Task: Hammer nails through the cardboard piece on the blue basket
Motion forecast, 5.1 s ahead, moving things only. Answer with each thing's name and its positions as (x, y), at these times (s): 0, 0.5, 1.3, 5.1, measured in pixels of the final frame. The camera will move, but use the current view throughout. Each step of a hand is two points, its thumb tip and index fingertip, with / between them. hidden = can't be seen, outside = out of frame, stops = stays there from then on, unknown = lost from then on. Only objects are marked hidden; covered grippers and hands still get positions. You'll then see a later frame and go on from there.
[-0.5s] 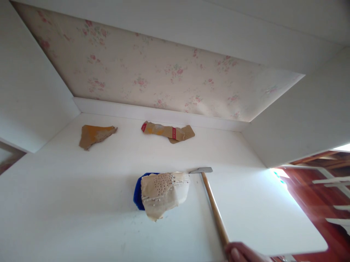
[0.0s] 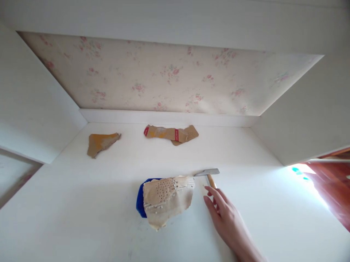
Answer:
perforated cardboard piece: (167, 199) (167, 199) (169, 211) hidden
right hand: (210, 198)/(207, 190) (193, 182)/(193, 175) (206, 186)/(204, 172) (162, 195)/(152, 190)

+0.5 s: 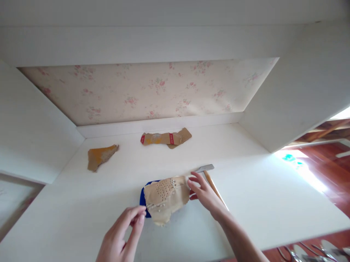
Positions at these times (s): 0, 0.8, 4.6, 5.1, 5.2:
perforated cardboard piece: (166, 198) (168, 203) hidden (142, 175) (145, 179)
thin metal nail: hidden hidden (151, 181) (167, 160) (167, 159)
left hand: (143, 217)/(144, 206) (154, 196)/(153, 179) unknown
right hand: (190, 179)/(190, 174) (197, 178)/(195, 167) (160, 191)/(152, 188) (172, 162)/(170, 165) (169, 163)/(169, 164)

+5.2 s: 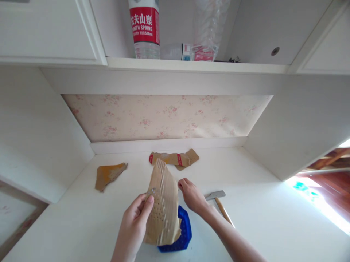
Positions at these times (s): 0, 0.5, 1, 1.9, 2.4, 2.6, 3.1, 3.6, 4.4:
perforated cardboard piece: (162, 205) (164, 213) (188, 228) (190, 229) (179, 214) (175, 212) (173, 202) (165, 196) (161, 224)
thin metal nail: (180, 182) (178, 179) (177, 175) stops
left hand: (153, 198)/(152, 208) (156, 199)/(157, 206) (178, 211)/(178, 219) (183, 220)/(178, 234) (177, 218)/(181, 210) (167, 215)/(170, 207) (161, 209)/(164, 200) (158, 209)/(164, 193) (152, 216)/(154, 205)
right hand: (180, 186)/(179, 188) (179, 182)/(176, 182) (194, 212)/(189, 211) (206, 205)/(199, 200) (185, 211)/(174, 204) (181, 209)/(171, 204) (177, 212)/(168, 199) (167, 219)/(162, 216) (178, 188)/(176, 192)

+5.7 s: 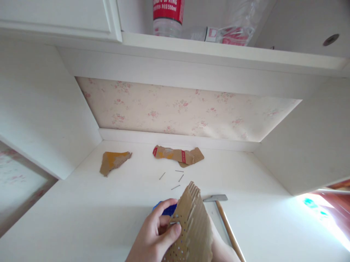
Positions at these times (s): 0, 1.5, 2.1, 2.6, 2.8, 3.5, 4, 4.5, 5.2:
perforated cardboard piece: (190, 227) (159, 193) (149, 226) (173, 237) (183, 231) (177, 224) (177, 223) stops
thin metal nail: (181, 178) (181, 178) (181, 178) (181, 178) (181, 178) (181, 178) (181, 178) (180, 177) (190, 180)
bunch of metal nails: hidden (182, 178) (175, 179) stops
left hand: (180, 223)/(176, 203) (151, 185)/(149, 179) (139, 212)/(143, 202) (171, 213)/(177, 206) (177, 226)/(181, 216) (183, 240)/(193, 227) (187, 240)/(194, 227) (186, 239)/(193, 227) (178, 240)/(192, 228)
right hand: (191, 217)/(180, 219) (185, 173)/(184, 178) (177, 174)/(178, 173) (198, 209)/(195, 211) (200, 212)/(198, 215) (199, 209)/(199, 212) (200, 203)/(198, 202) (179, 181)/(179, 177) (194, 184)/(188, 180)

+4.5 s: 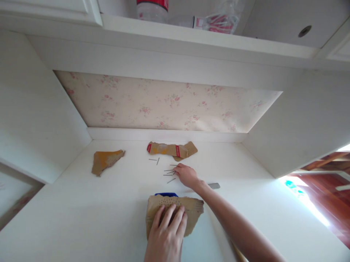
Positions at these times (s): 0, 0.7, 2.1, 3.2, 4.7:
wooden-handled hammer: (215, 187) (215, 187) (215, 187) (225, 208) (204, 211)
thin metal nail: (175, 170) (184, 172) hidden hidden hidden
left hand: (182, 226)/(188, 215) (175, 228)/(187, 215) (183, 197)/(187, 193) (182, 196)/(187, 202) (182, 197)/(184, 205)
right hand: (174, 175)/(174, 171) (188, 176)/(183, 172) (188, 199)/(178, 197) (224, 202)/(214, 205) (206, 217)/(203, 232)

